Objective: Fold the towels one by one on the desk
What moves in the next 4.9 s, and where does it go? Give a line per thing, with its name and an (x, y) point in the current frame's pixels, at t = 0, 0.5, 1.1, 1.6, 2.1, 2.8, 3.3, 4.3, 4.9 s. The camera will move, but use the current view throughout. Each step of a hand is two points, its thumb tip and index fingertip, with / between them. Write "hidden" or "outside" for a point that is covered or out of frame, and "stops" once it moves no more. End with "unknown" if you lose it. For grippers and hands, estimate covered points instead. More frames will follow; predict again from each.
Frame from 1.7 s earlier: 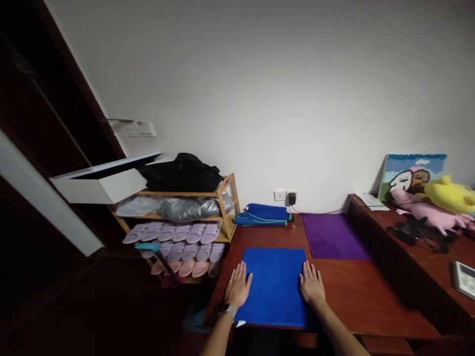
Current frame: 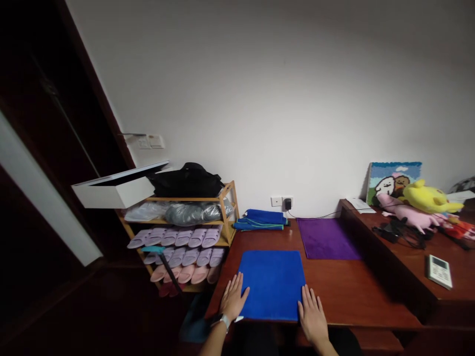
left hand: (247, 286)/(242, 272) (296, 299)/(296, 279) (247, 303)/(244, 283) (246, 304)/(244, 283) (283, 280)/(282, 265) (256, 269)/(251, 258) (256, 269)/(251, 258) (255, 257)/(251, 248) (253, 257)/(248, 248)
right hand: (298, 303)/(300, 288) (298, 303)/(297, 288) (299, 302)/(300, 287) (295, 274)/(298, 264) (295, 275)/(297, 265) (295, 277)/(297, 266) (292, 259)/(296, 251) (292, 260)/(296, 252) (291, 264)/(295, 256)

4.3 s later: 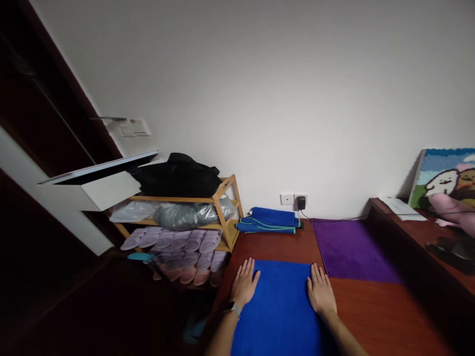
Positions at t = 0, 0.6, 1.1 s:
left hand: (262, 272)/(257, 258) (259, 271)/(254, 257) (296, 289)/(296, 269)
right hand: (309, 278)/(313, 265) (307, 286)/(312, 272) (309, 288)/(312, 273)

